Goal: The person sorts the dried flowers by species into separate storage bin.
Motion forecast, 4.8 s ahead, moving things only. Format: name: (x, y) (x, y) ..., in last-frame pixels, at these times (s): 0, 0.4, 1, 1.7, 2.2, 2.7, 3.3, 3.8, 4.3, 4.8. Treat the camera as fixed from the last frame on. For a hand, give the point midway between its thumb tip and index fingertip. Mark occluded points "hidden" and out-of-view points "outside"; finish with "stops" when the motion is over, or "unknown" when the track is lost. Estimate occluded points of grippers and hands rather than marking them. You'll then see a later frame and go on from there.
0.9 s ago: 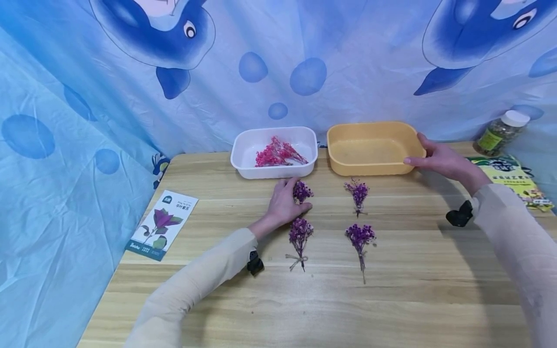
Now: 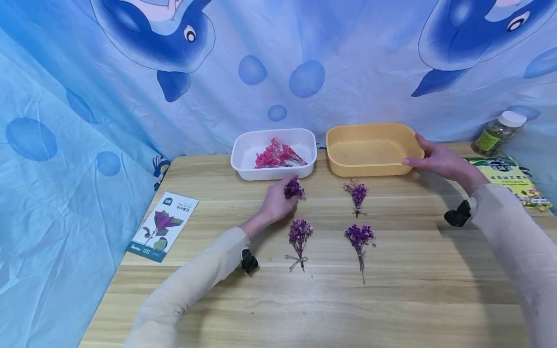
purple dried flower bunch: (294, 190) (300, 186) (326, 159) (353, 139) (360, 143) (369, 162) stops
left hand: (292, 187) (298, 184) (326, 160) (353, 139) (358, 141) (362, 140) (363, 180) (364, 192) (365, 194) (361, 196)

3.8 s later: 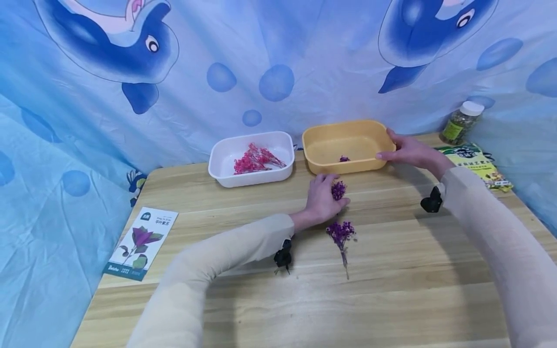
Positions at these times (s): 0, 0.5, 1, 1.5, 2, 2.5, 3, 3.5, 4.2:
purple dried flower bunch: (339, 191) (342, 192) (343, 193) (338, 194) (343, 192) (339, 175) (332, 148) (333, 139) (341, 157)
left hand: (341, 189) (342, 191) (339, 193) (338, 195) (340, 194) (336, 171) (330, 144) (328, 138) (330, 136)

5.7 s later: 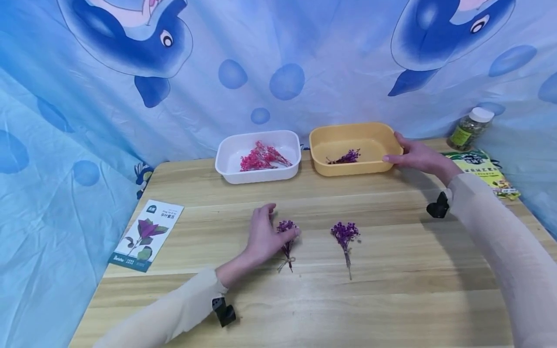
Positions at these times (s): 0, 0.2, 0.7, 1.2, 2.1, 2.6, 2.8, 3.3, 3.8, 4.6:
purple dried flower bunch with twine bow: (286, 240) (286, 240) (286, 240) (286, 235) (284, 229) (287, 223) (291, 220) (297, 207) (306, 178) (324, 142)
left hand: (283, 218) (286, 232) (288, 237) (285, 235) (278, 228) (282, 222) (284, 219) (292, 204) (302, 176) (320, 139)

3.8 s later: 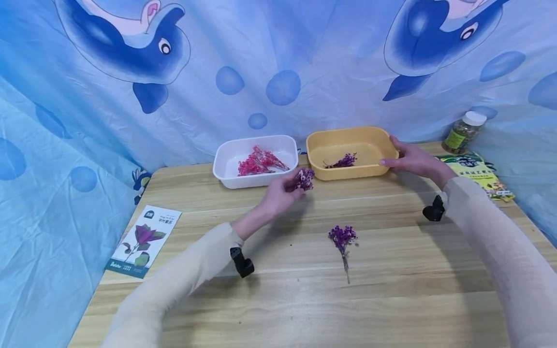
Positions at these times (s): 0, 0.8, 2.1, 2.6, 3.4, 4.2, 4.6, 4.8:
purple dried flower bunch with twine bow: (303, 182) (320, 146) (336, 148) stops
left hand: (299, 179) (316, 143) (329, 132) (336, 152) (340, 230) (350, 242) (347, 243) (343, 242)

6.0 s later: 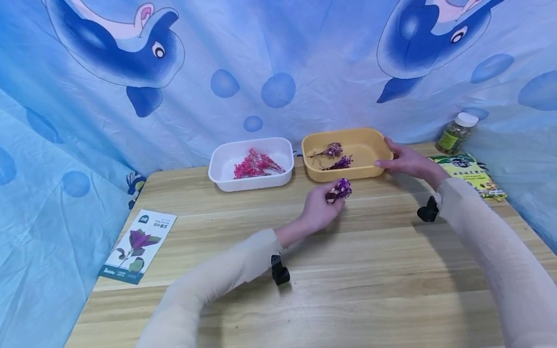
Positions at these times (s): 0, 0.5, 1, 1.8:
purple dried flower bunch: (339, 191) (347, 160) (358, 140) (363, 134)
left hand: (339, 190) (346, 159) (356, 138) (361, 131)

